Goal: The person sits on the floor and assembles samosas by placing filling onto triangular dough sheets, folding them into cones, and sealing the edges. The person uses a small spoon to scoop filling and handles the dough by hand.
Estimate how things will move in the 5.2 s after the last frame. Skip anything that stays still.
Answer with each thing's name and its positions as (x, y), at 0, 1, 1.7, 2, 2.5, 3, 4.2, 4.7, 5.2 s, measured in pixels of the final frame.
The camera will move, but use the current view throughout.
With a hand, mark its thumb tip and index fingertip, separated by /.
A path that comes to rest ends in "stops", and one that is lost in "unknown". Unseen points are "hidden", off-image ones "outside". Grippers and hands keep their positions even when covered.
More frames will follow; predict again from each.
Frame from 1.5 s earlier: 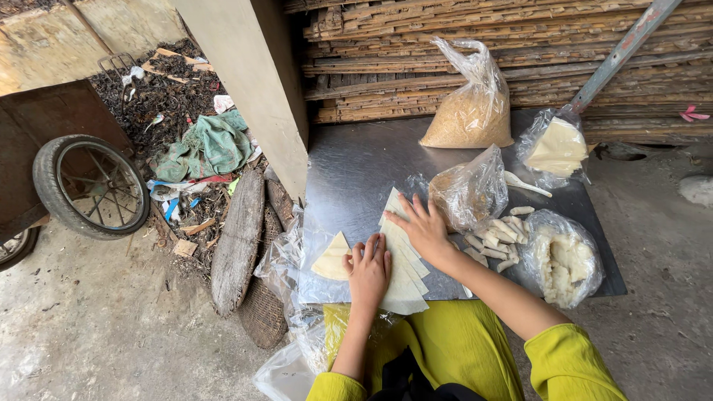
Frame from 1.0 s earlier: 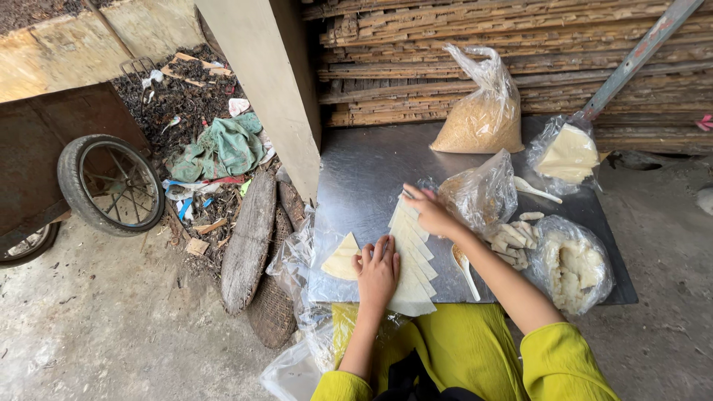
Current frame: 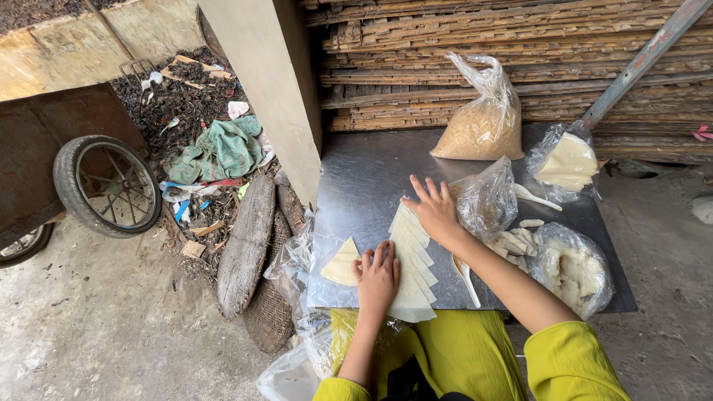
white plastic spoon coated with filling: (467, 278) (467, 278) (493, 282) (498, 285) (515, 218) (501, 219) (433, 306) (431, 308) (446, 294)
left hand: (396, 260)/(388, 242) (390, 269)/(388, 258) (407, 327)/(406, 309) (412, 330)/(409, 316) (413, 323)/(409, 316) (415, 324)/(414, 318) stops
right hand: (422, 210)/(407, 198) (440, 237)/(433, 219) (479, 288)/(484, 280) (489, 283)/(488, 279) (499, 218)/(498, 212) (494, 213)/(490, 210) (449, 308)/(446, 302) (445, 314)/(443, 304) (464, 299)/(464, 294)

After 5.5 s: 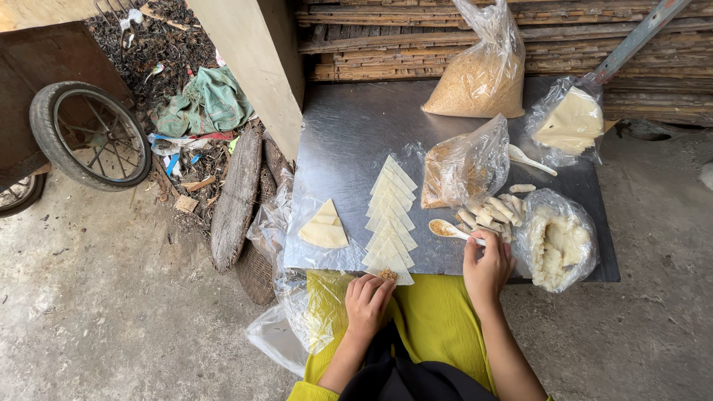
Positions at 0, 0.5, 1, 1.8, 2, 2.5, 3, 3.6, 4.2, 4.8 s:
left hand: (392, 285)/(391, 280) (392, 287)/(391, 280) (393, 287)/(392, 280) (393, 285)/(389, 275) (392, 287)/(390, 274) (392, 287)/(390, 274) (392, 288)/(390, 274) (386, 286)/(387, 275) (388, 284)/(386, 272) (384, 266)/(383, 263)
right hand: (470, 241)/(477, 236) (440, 272)/(446, 269) (408, 296)/(409, 276) (402, 295)/(406, 272) (400, 294)/(404, 270) (398, 294)/(401, 273) (400, 283)/(404, 270) (401, 282)/(404, 272) (393, 291)/(395, 269) (392, 262)/(395, 258)

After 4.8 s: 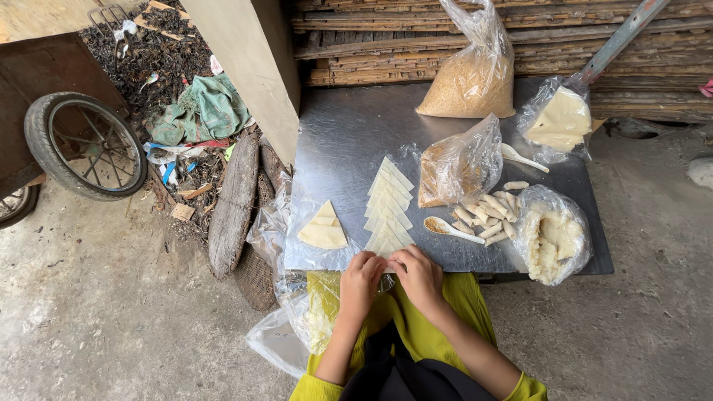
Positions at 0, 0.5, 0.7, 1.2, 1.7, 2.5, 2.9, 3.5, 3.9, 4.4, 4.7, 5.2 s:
triangular dough wrapper: (388, 265) (386, 265) (389, 264) (390, 260) (390, 257) (389, 248) (386, 241) (397, 237) (420, 226) (496, 221) hidden hidden
left hand: (383, 266)/(382, 263) (387, 271)/(384, 265) (388, 268)/(385, 262) (385, 268)/(385, 260) (386, 265)/(385, 256) (386, 254)/(385, 245) (383, 251)/(381, 238) (382, 273)/(381, 265) stops
right hand: (391, 262)/(394, 259) (392, 272)/(394, 264) (394, 266)/(394, 262) (393, 265)/(395, 263) (395, 261)/(394, 257) (395, 252)/(393, 247) (392, 248)/(393, 242) (392, 243)/(390, 236) (409, 228)/(412, 219) (478, 226)/(484, 221) (461, 237)/(470, 232) (463, 247)/(468, 242)

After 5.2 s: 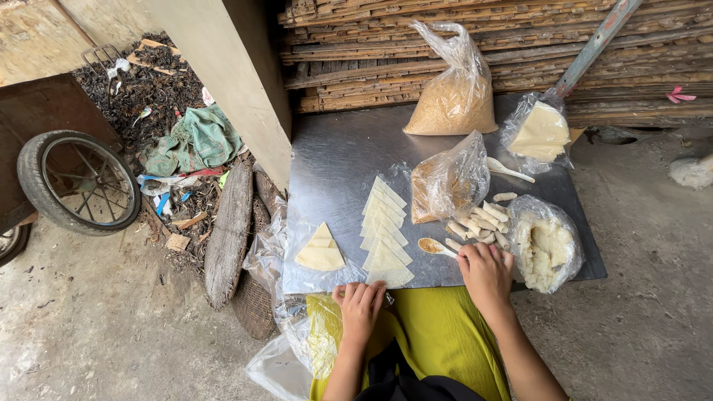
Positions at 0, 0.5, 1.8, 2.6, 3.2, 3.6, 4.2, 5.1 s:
white plastic spoon coated with filling: (441, 248) (494, 206) (476, 198) (402, 267) (405, 264) (429, 241) (435, 242) (435, 242)
right hand: (459, 258)/(463, 253) (527, 215)/(519, 205) (511, 208)/(497, 201) (428, 273)/(416, 262) (429, 268)/(423, 260) (446, 246)/(447, 237) (403, 285)/(410, 268) (391, 287)/(394, 264)

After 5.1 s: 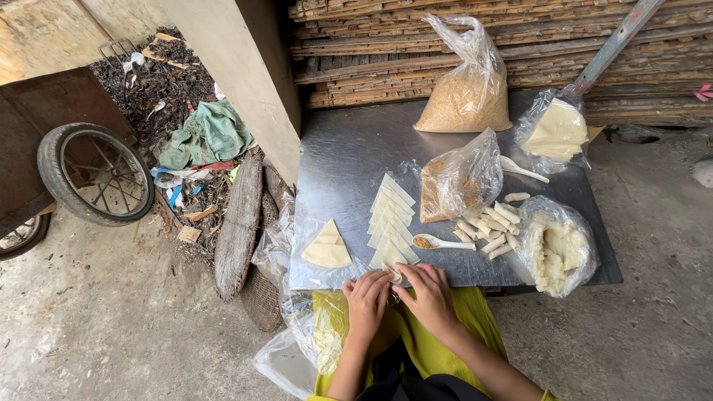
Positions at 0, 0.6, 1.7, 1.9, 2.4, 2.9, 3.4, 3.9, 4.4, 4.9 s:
triangular dough wrapper: (396, 275) (390, 267) (387, 266) (389, 263) (388, 260) (384, 255) (383, 253) (382, 254) (516, 216) hidden
left hand: (388, 284)/(389, 275) (386, 270)/(388, 262) (386, 273)/(386, 265) (384, 270)/(386, 261) (384, 266)/(384, 257) (382, 259)/(381, 252) (380, 257)/(379, 251) (379, 258)/(373, 251) (385, 275)/(382, 271) (385, 281)/(385, 273)
right hand: (395, 287)/(398, 264) (395, 269)/(395, 263) (394, 271)/(391, 262) (395, 268)/(392, 262) (396, 263)/(391, 258) (392, 259)/(388, 249) (392, 255)/(387, 245) (386, 258)/(388, 240) (506, 211)/(513, 205) (443, 250)/(448, 244)

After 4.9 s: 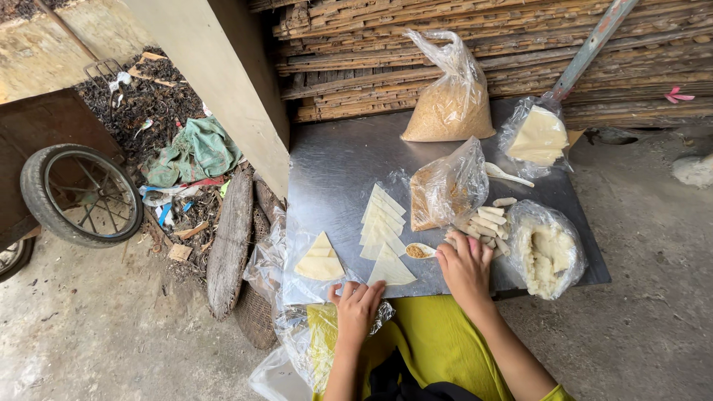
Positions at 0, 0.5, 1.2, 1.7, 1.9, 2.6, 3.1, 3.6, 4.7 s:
white plastic spoon coated with filling: (429, 252) (398, 269) (470, 187) (460, 195) (477, 184) (396, 273) (429, 251) stops
left hand: (381, 289)/(381, 281) (385, 291)/(385, 283) (386, 292)/(386, 284) (384, 291)/(383, 284) (380, 295)/(383, 284) (381, 292)/(382, 280) (385, 292)/(389, 278) (386, 290)/(389, 279) (385, 275)/(387, 268)
right hand: (436, 255)/(441, 249) (417, 271)/(409, 261) (486, 195)/(483, 191) (469, 193)/(465, 193) (494, 185)/(489, 183) (418, 283)/(412, 273) (418, 277)/(430, 262) (405, 287)/(402, 270) (394, 276)/(392, 266)

